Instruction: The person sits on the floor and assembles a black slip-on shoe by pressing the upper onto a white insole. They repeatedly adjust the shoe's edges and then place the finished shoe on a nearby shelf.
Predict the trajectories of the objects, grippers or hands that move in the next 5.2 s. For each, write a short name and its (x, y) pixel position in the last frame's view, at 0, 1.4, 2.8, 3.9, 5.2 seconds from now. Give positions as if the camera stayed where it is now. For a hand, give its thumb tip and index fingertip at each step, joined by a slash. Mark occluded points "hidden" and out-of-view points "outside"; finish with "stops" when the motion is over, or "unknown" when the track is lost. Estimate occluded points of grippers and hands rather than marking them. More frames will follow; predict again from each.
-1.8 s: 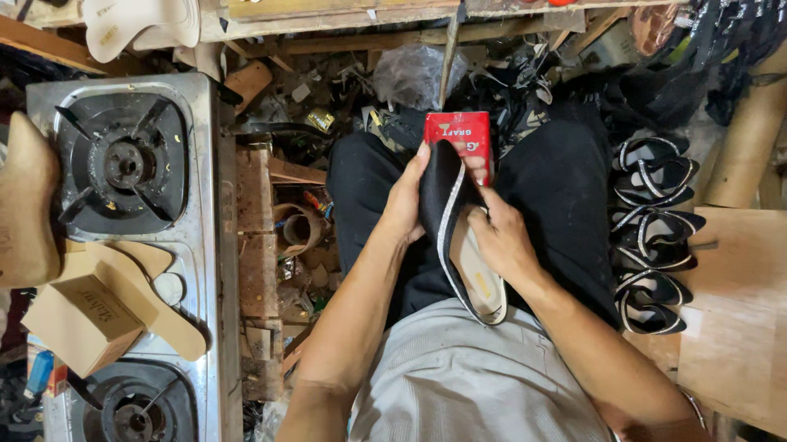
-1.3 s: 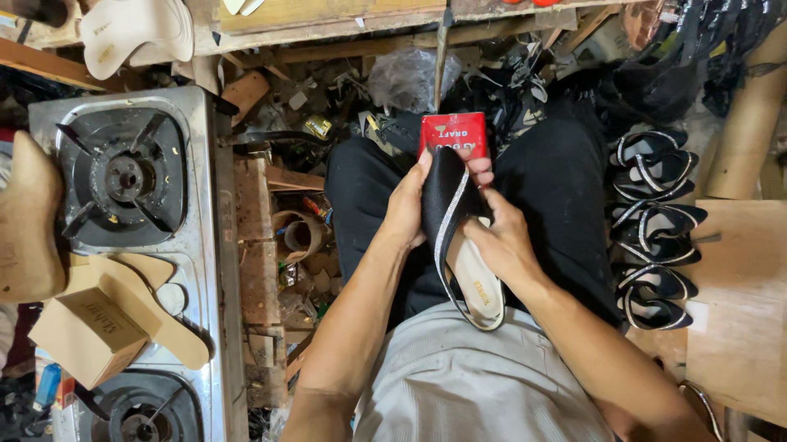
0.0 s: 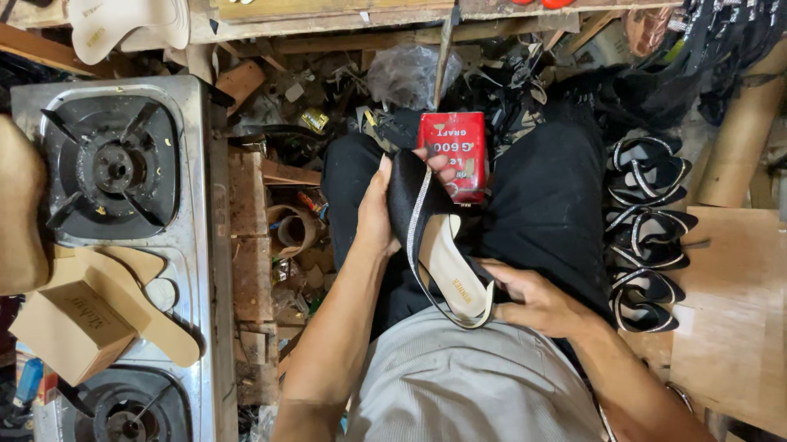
black slingback shoe with rhinestone strap: (438, 238) (427, 221) (475, 250) (490, 259) (468, 296)
left hand: (381, 159)/(428, 148) (343, 167)/(384, 134) (481, 199)/(473, 152) (457, 216)/(477, 175) (410, 302)/(439, 279)
right hand: (493, 315)/(469, 272) (495, 256)/(476, 244) (550, 176)/(509, 154) (517, 192)/(497, 178) (518, 239)/(511, 243)

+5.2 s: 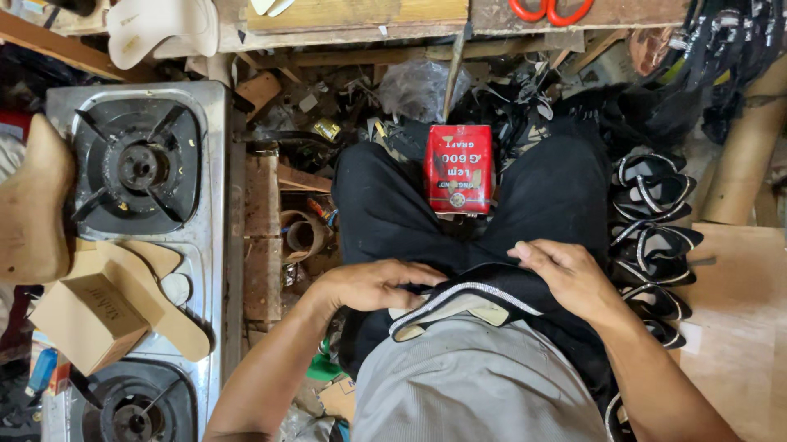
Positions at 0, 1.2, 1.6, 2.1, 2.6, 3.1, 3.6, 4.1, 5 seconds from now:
black slingback shoe with rhinestone strap: (473, 302) (479, 287) (480, 277) (496, 228) (492, 242) (494, 241) (471, 260) (474, 267) (455, 249)
left hand: (416, 306)/(445, 285) (469, 272)/(452, 267) (466, 254)/(445, 261) (486, 251)/(490, 226) (481, 273)/(460, 202) (487, 240)/(468, 207) (445, 184)/(478, 175) (450, 189)/(479, 180) (411, 171)/(448, 162)
right hand: (524, 247)/(516, 251) (510, 260)/(511, 254) (524, 248)/(524, 235) (500, 227)/(510, 200) (500, 231)/(501, 216) (511, 216)/(511, 213) (481, 250)/(475, 248) (487, 275)/(488, 285) (499, 288)/(485, 284)

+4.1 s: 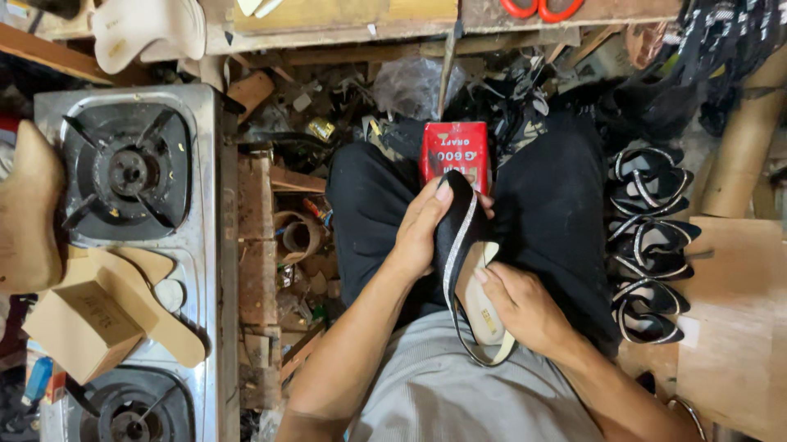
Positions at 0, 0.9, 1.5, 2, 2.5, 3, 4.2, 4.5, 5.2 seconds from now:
black slingback shoe with rhinestone strap: (470, 266) (450, 249) (448, 241) (446, 271) (441, 310) (471, 279) (466, 273) (463, 271) (483, 304)
left hand: (444, 189)/(473, 179) (405, 172)/(442, 162) (391, 167)/(427, 157) (338, 181)/(412, 178) (475, 288)/(489, 216) (488, 221)/(480, 174) (457, 217)/(459, 181) (448, 207)/(449, 173) (443, 303)/(446, 290)
right hand: (483, 274)/(485, 284) (496, 287)/(482, 283) (495, 286)/(479, 280) (526, 277)/(505, 262) (515, 243)/(492, 231) (519, 212)/(500, 193) (492, 231)/(486, 225) (487, 230)/(477, 219) (517, 282)/(509, 265)

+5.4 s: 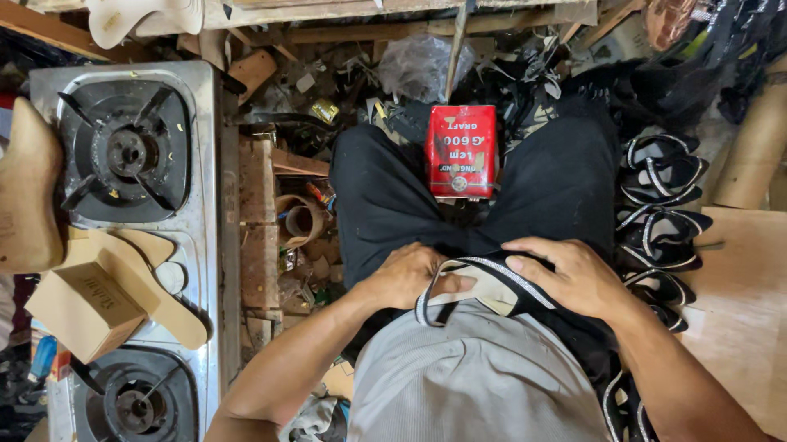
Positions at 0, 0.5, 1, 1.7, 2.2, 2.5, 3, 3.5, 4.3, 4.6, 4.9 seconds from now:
black slingback shoe with rhinestone strap: (494, 286) (494, 269) (518, 211) (498, 234) (472, 246) (472, 246) (457, 238) (470, 240) (458, 243) stops
left hand: (469, 288)/(445, 290) (474, 258)/(468, 263) (495, 235)/(500, 220) (450, 289)/(483, 245) (455, 166)/(475, 143) (449, 165)/(465, 146) (420, 150)/(437, 135) (440, 171)/(449, 145) (407, 150)/(428, 130) stops
right hand: (514, 263)/(508, 248) (532, 229)/(525, 214) (503, 220)/(565, 163) (512, 214)/(523, 171) (482, 207)/(487, 184) (481, 222)/(482, 190) (478, 250)/(465, 241) (488, 228)/(490, 204) (499, 245)/(477, 215) (502, 243)/(484, 214) (498, 245)/(494, 210)

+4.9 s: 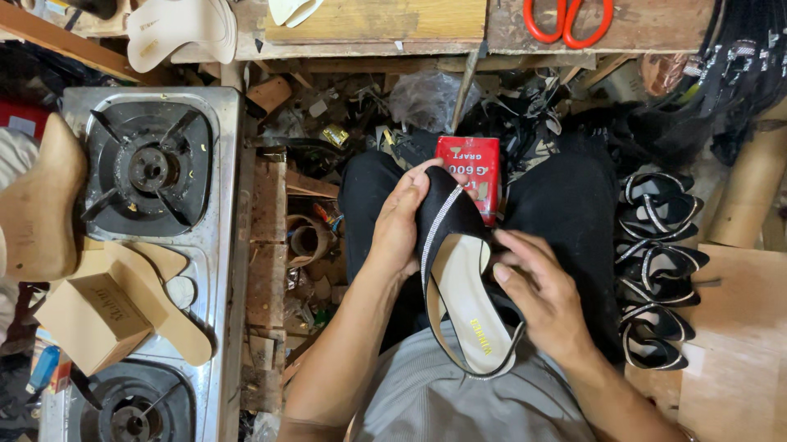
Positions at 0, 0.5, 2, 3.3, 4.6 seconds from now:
black slingback shoe with rhinestone strap: (465, 270) (467, 258) (457, 239) (476, 212) (491, 154)
left hand: (422, 178)/(443, 163) (441, 192)/(451, 173) (385, 178)/(419, 151) (409, 176)/(435, 148) (462, 213)/(478, 222)
right hand: (502, 273)/(499, 239) (465, 297)/(489, 249) (504, 352)/(487, 281) (532, 258)/(484, 246) (499, 256)/(494, 214)

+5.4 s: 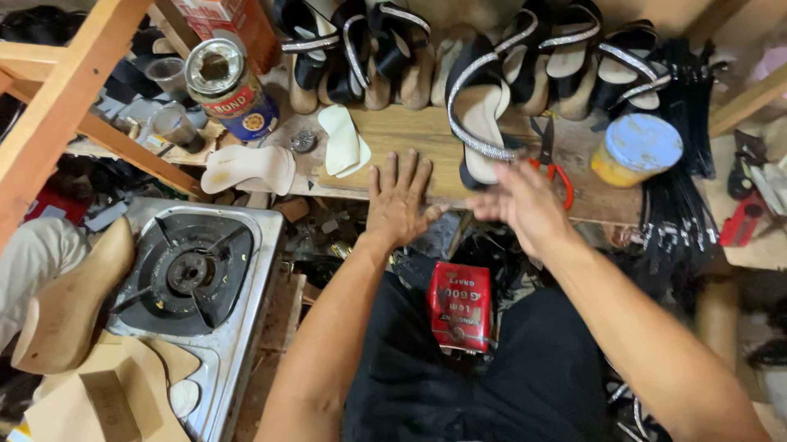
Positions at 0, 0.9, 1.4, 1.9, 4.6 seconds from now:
black slingback shoe with rhinestone strap: (480, 110) (493, 44) stops
black slingback shoe with rhinestone strap: (396, 43) (396, 43) (398, 35) (473, 142) (504, 384)
left hand: (454, 203)/(432, 148) (456, 214)/(435, 163) (456, 217)/(434, 166) (457, 211)/(436, 159) (420, 72)/(417, 57)
right hand: (499, 165)/(485, 160) (404, 89)/(417, 52) (378, 81)/(381, 13) (467, 204)/(489, 146) (587, 380)/(590, 367)

